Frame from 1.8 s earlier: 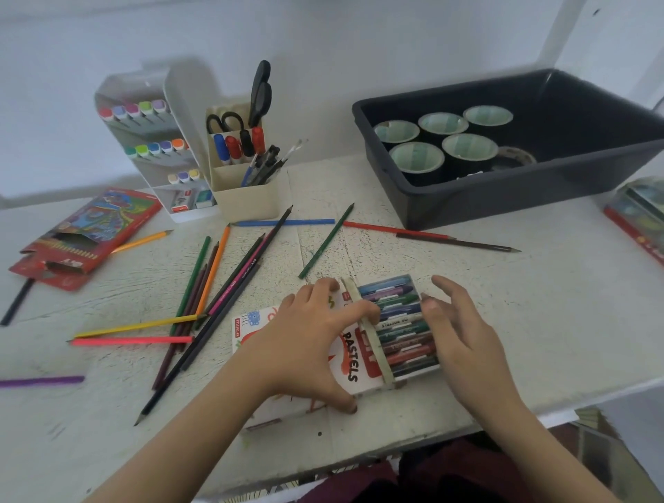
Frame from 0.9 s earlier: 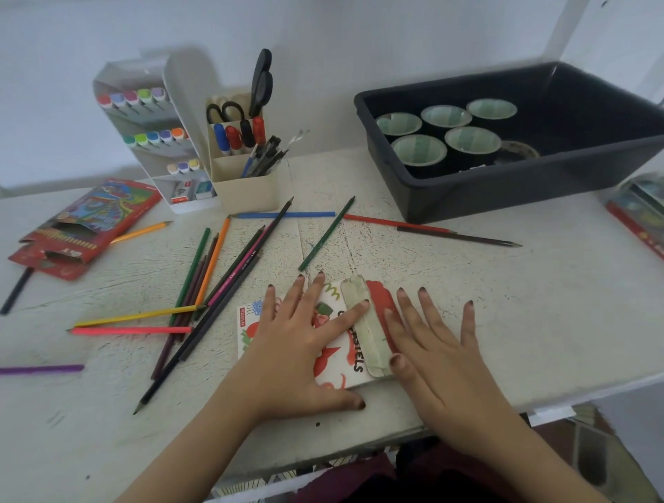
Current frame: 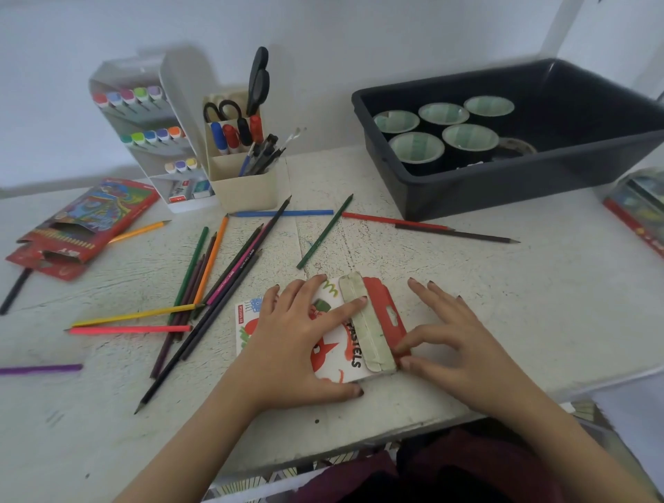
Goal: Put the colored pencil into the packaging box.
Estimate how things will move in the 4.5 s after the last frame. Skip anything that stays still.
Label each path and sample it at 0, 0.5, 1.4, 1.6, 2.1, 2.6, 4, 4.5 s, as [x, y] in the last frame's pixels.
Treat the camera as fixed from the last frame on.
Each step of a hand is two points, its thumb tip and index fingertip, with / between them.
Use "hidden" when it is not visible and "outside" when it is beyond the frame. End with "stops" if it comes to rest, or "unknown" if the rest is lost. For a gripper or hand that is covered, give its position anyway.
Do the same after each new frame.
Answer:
oil pastels box: [320, 334] [322, 317] [371, 256] [376, 260] [381, 254] [377, 253] [373, 245] [482, 201]
left hand: [365, 389]/[364, 293] [378, 355]/[331, 241] [368, 256]/[304, 195] [352, 265]/[336, 226] [317, 212]/[333, 213] [336, 212]/[328, 218] [334, 290]/[332, 261] [462, 280]/[425, 206]
right hand: [392, 368]/[386, 350] [401, 322]/[407, 282] [468, 220]/[407, 218] [452, 217]/[412, 220] [470, 201]/[435, 206] [450, 215]/[432, 223] [404, 290]/[402, 266] [545, 251]/[547, 214]

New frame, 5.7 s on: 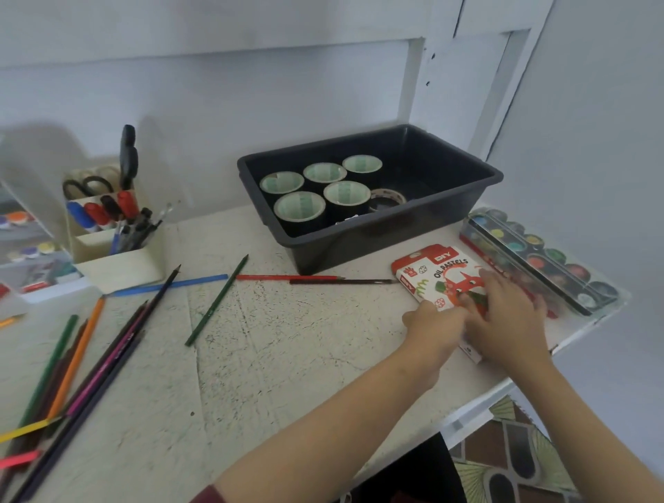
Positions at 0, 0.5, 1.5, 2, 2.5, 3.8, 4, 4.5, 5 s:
oil pastels box: [456, 290] [462, 293] hidden hidden hidden hidden hidden hidden [381, 272]
neon pink-red pencil: [19, 459] [19, 459] [19, 459] [19, 459] [19, 459] [19, 459] [19, 459] [19, 459] [107, 360]
yellow pencil: [29, 428] [29, 428] [29, 428] [29, 428] [29, 428] [29, 428] [29, 428] [29, 428] [106, 348]
light orange pencil: [10, 320] [10, 320] [10, 320] [10, 320] [10, 320] [10, 320] [10, 320] outside [66, 316]
dark green pencil: [217, 300] [217, 300] [217, 300] [217, 300] [217, 300] [217, 300] [217, 300] [217, 300] [176, 295]
red pencil: [289, 277] [289, 277] [289, 277] [289, 277] [289, 277] [289, 277] [289, 277] [303, 273] [252, 291]
dark brown pencil: [343, 281] [343, 281] [343, 281] [343, 281] [343, 281] [343, 281] [343, 281] [343, 281] [293, 287]
left hand: [465, 312]/[445, 304] [419, 312]/[430, 303] [42, 447]/[41, 420] outside outside outside outside outside [48, 354]/[27, 324]
right hand: [460, 292]/[479, 270] [428, 297]/[446, 273] [101, 402]/[90, 371] outside/[18, 368] outside outside outside [230, 285]/[253, 270] [187, 317]/[211, 282]

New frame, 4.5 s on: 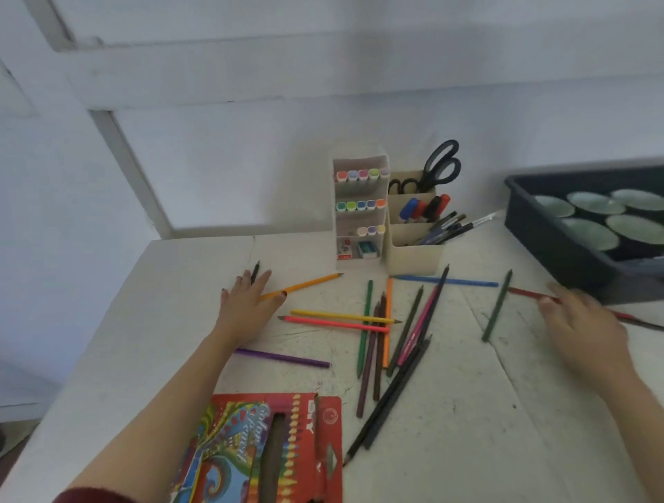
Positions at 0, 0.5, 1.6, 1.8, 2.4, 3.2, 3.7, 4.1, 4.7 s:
red colored pencil box: [259, 451] [259, 451] [259, 451] [259, 451] [259, 451] [259, 451] [275, 453] [345, 434] [461, 380]
purple pencil: [280, 358] [280, 358] [378, 325] [392, 309] [401, 324] [396, 334] stops
neon pink-red pencil: [334, 324] [413, 330] [462, 338] [456, 341] [495, 307] [485, 306] stops
gray pencil: [398, 392] [398, 392] [398, 392] [398, 392] [495, 379] [581, 348] outside stops
black pencil: [382, 404] [382, 404] [382, 404] [382, 404] [483, 382] [506, 363] [553, 351] stops
yellow pencil: [345, 316] [412, 319] [446, 321] [460, 321] [443, 301] [439, 292] stops
light orange pencil: [303, 285] [368, 284] [396, 295] stops
black pencil: [254, 274] [341, 283] [385, 301] [387, 294] [412, 309] stops
dark green pencil: [497, 306] [473, 293] [495, 288] stops
red pencil: [560, 302] [514, 307] [504, 286] stops
dark brown pencil: [638, 322] [597, 316] [542, 305] [548, 297] stops
green pencil: [364, 328] [369, 326] [401, 309] [406, 310] [403, 322] stops
maroon pencil: [368, 361] [368, 361] [407, 369] [414, 365] [421, 342] [415, 349] stops
brown pencil: [380, 347] [380, 347] [406, 341] [414, 347] [424, 326] [420, 342] stops
orange pencil: [387, 322] [387, 322] [411, 312] [418, 324] stops
olive green pencil: [405, 331] [405, 331] [415, 323] [421, 331] [427, 327] stops
magenta pencil: [417, 327] [417, 327] [432, 326] stops
left hand: [282, 289]/[269, 266] [385, 312]/[356, 284] [416, 317]/[376, 297] [401, 324]/[372, 297] [491, 391]/[412, 332] [308, 412]/[314, 384] [254, 440]/[179, 451] [247, 447]/[238, 444] [379, 378]/[381, 360]
right hand: [542, 297]/[547, 288] [499, 316]/[507, 289] [506, 324]/[506, 289] [484, 360]/[459, 308] [488, 337]/[457, 294] [462, 374]/[425, 340] [395, 457]/[362, 404] [421, 436]/[389, 406] [525, 363]/[524, 374]

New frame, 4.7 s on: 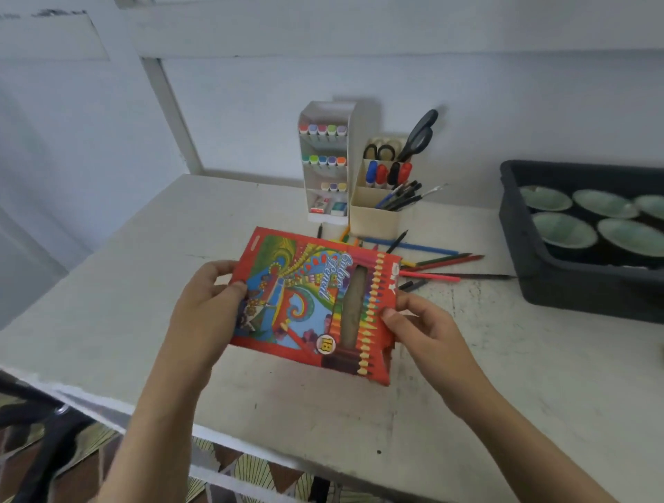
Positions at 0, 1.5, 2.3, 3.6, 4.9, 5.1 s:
red colored pencil box: [314, 303] [387, 400] [381, 393] [378, 398] stops
purple pencil: [303, 269] [303, 269] [273, 289] [469, 389] [482, 423] [484, 431]
left hand: [241, 278]/[247, 265] [310, 357]/[313, 349] [308, 349]/[312, 340] [308, 352]/[310, 346] stops
right hand: [381, 308]/[378, 318] [283, 289]/[254, 278] [279, 283]/[272, 284] [462, 384]/[455, 378] [488, 424]/[470, 409] [488, 438]/[471, 412]

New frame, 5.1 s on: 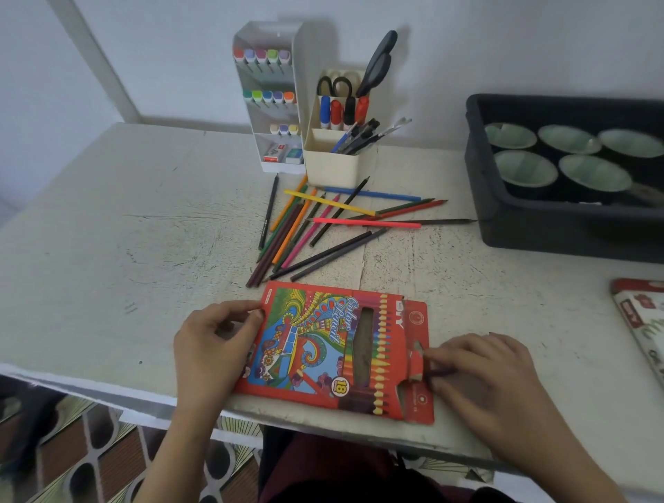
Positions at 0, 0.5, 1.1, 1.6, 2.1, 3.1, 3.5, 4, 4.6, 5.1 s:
purple pencil: [434, 370] [410, 401] hidden hidden hidden hidden hidden hidden hidden hidden
neon pink-red pencil: [365, 223] [365, 223] [365, 223] [365, 223] [372, 223] [417, 308] [409, 303] [411, 329] [405, 339] [403, 375]
left hand: [258, 309]/[261, 305] [258, 310]/[262, 305] [250, 310]/[257, 304] [246, 308]/[253, 304] stops
right hand: [434, 377]/[420, 354] [414, 403]/[406, 389] [403, 410]/[398, 398] [409, 258]/[396, 237] [392, 239]/[391, 231] [436, 326]/[437, 315] [429, 314]/[429, 315] [454, 323]/[441, 310] [431, 355]/[418, 343] [406, 380]/[390, 371]

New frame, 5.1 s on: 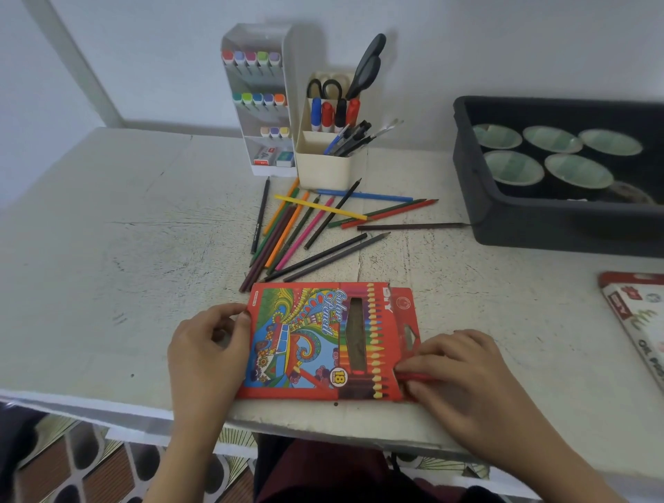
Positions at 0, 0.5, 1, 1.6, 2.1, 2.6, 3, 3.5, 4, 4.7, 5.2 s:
red colored pencil box: [332, 341] [331, 341] [332, 341] [334, 341] [334, 340] [334, 332] [336, 317] stops
gray pencil: [337, 256] [337, 256] [337, 256] [337, 256] [357, 264] [450, 312] [462, 315] [462, 325] [423, 345] [406, 347] hidden
left hand: [241, 313]/[248, 309] [241, 312]/[248, 307] [244, 312]/[249, 307] [242, 311]/[248, 306] [241, 312]/[247, 307] [243, 305]/[250, 300] [264, 286]/[257, 281] [323, 347]/[315, 286] [325, 356]/[316, 283] [326, 357]/[315, 285] [328, 357]/[315, 279]
right hand: [410, 380]/[393, 372] [403, 381]/[391, 375] [410, 383]/[400, 378] [402, 295]/[393, 291] [392, 255]/[389, 255] [492, 336]/[485, 329] [507, 341]/[502, 337] [497, 340]/[487, 337] [440, 345]/[427, 344] [421, 346]/[411, 339] [406, 323]/[405, 324]

